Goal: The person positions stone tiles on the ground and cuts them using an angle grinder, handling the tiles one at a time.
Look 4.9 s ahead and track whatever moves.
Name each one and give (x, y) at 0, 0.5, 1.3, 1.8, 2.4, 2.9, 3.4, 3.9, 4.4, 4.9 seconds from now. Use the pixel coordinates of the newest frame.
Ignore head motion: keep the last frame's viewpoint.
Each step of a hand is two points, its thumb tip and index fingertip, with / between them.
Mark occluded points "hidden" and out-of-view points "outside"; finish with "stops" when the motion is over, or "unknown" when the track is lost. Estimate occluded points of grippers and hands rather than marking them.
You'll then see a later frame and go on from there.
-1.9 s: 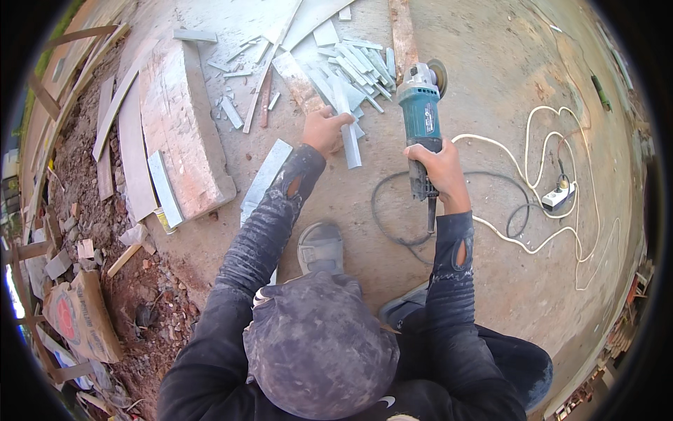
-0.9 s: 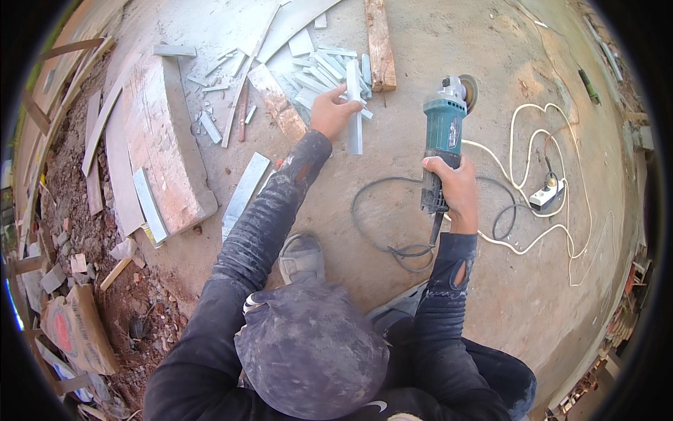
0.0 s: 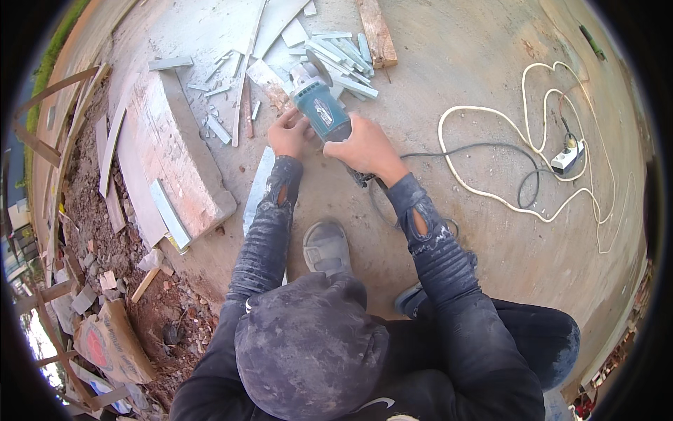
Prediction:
flat gray stone strip: hidden hidden hidden hidden hidden hidden (314, 126) (306, 114) (315, 123) (160, 175)
left hand: (305, 119)/(297, 111) (289, 134)/(286, 132) (291, 132)/(292, 133) (291, 130)/(292, 131) (284, 130)/(284, 131) (284, 117)/(279, 110) (304, 135)/(316, 110) (326, 158)/(341, 145) (300, 119)/(311, 104) (170, 184)/(161, 191)
right hand: (331, 147)/(347, 131) (287, 143)/(304, 126) (284, 141)/(302, 124) (286, 138)/(302, 125) (283, 140)/(300, 126) (304, 133)/(325, 120) (396, 112)/(410, 113) (400, 117)/(412, 118) (409, 119)/(419, 119) (410, 114)/(418, 116)

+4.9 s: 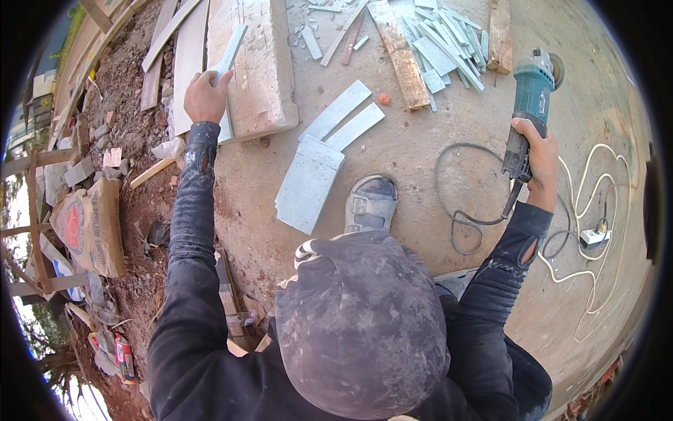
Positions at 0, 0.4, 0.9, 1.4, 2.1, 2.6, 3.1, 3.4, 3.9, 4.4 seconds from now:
flat gray stone strip: (225, 60) (212, 101) (209, 106) stops
wide gray stone tile: (310, 186) (310, 186) (310, 180) (382, 97) (390, 71) (377, 73) stops
left hand: (233, 73)/(218, 77) (217, 107)/(205, 116) (331, 199)/(291, 166) (391, 125)/(380, 72) (365, 67)/(345, 63) (363, 72)/(358, 68) (363, 70)/(356, 70) stops
right hand: (516, 122)/(516, 127) (506, 102)/(506, 111) (505, 117)/(506, 122) (509, 119)/(510, 124) (452, 109)/(466, 105) (401, 98)/(422, 91) (401, 99)/(423, 92) (401, 100)/(422, 90) (401, 100)/(422, 92) (402, 103)/(423, 97)

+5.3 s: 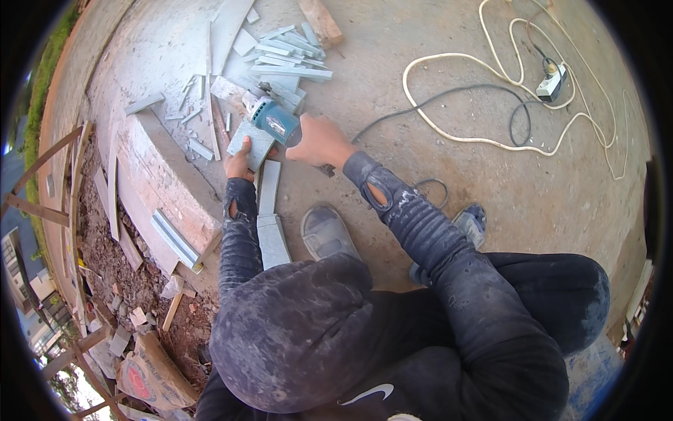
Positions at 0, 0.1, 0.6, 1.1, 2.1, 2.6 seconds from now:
right hand: (294, 151)/(309, 131) (296, 152)/(311, 132) (308, 160)/(321, 139) (316, 168)/(330, 146) (312, 161)/(325, 140) (301, 153)/(314, 133)

